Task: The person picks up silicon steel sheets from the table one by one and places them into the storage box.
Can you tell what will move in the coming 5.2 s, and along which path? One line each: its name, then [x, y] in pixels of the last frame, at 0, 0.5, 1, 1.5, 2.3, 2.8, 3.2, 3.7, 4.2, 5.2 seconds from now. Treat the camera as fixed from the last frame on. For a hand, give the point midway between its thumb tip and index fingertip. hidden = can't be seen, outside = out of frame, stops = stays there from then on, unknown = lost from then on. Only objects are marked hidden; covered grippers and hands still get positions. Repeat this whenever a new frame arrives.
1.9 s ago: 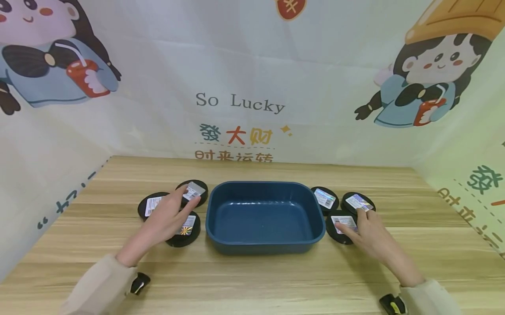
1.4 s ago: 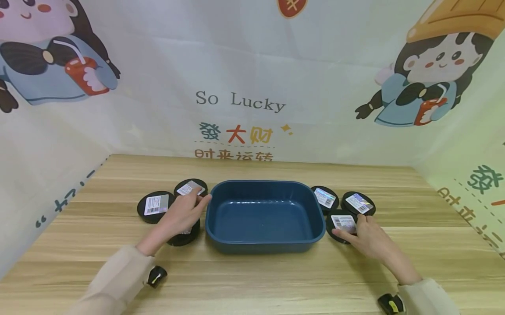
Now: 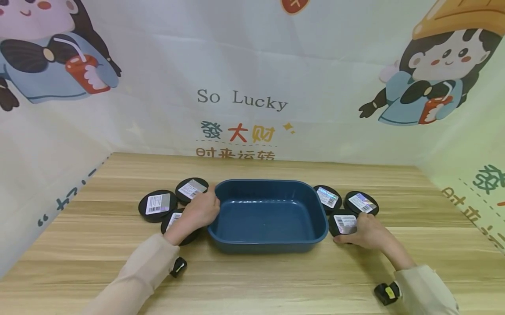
black round silicon steel disc with label: [344, 224] [346, 225] [349, 215] [342, 205] [317, 205] [306, 205] [296, 206] [287, 213] stops
right hand: [335, 227] [335, 231] [341, 215] [332, 204] [307, 203] [297, 202] [289, 202] [281, 206] [280, 210] [282, 217]

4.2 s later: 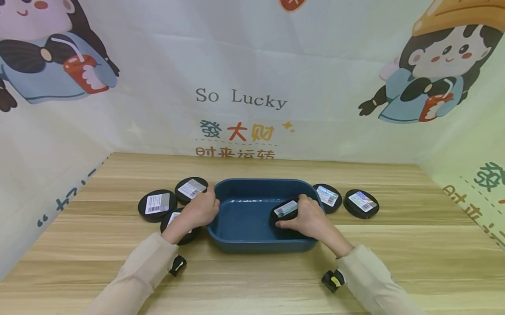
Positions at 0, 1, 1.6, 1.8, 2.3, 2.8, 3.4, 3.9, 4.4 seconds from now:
right hand: [280, 209] [282, 216] [287, 201] [289, 200] [309, 194] [338, 189] [348, 199] [347, 211] [345, 210]

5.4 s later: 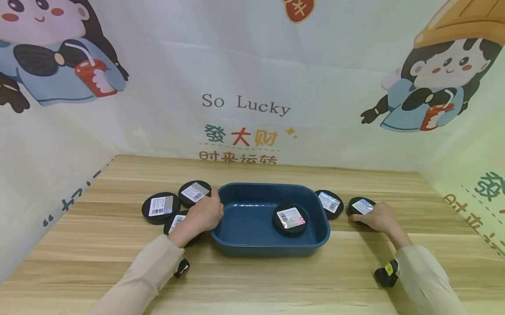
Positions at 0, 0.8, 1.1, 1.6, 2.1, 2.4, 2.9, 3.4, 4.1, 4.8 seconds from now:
black round silicon steel disc with label: [362, 208] [359, 196] [356, 194] [349, 194] [337, 194] [328, 194] [310, 199] [295, 203] [291, 208] [291, 210]
right hand: [349, 213] [347, 195] [344, 192] [337, 193] [325, 192] [316, 193] [298, 197] [287, 201] stops

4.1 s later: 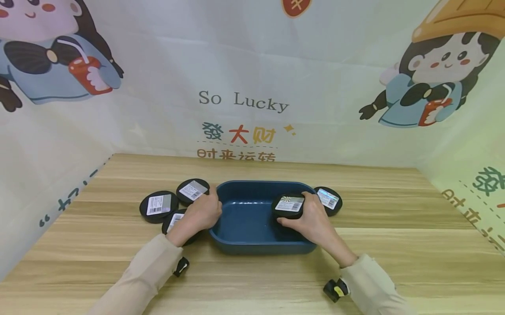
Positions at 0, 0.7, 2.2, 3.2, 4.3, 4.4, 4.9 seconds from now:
right hand: [284, 202] [285, 202] [283, 205] [299, 185] [325, 196] [324, 197] [320, 206]

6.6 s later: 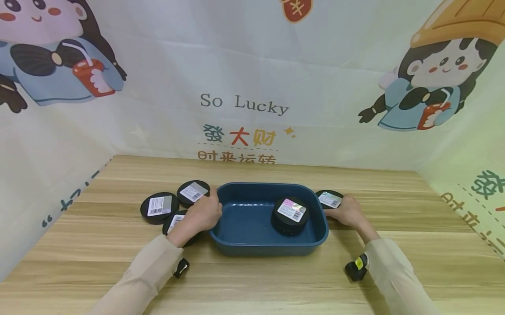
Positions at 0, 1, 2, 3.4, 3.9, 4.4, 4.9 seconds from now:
black round silicon steel disc with label: [330, 201] [336, 186] [314, 186] [296, 200] [294, 202] stops
right hand: [320, 204] [328, 188] [305, 188] [291, 199] stops

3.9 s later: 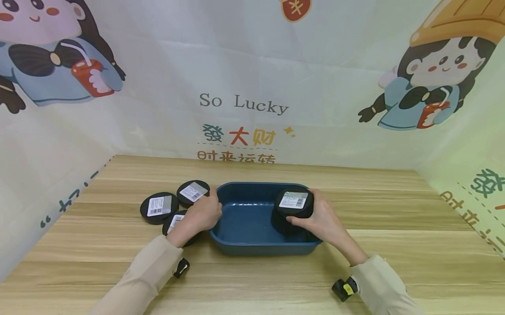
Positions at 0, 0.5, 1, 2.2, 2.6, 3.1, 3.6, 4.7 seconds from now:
right hand: [289, 200] [289, 200] [288, 201] [287, 203] [286, 202] [291, 199] [309, 203] [306, 213]

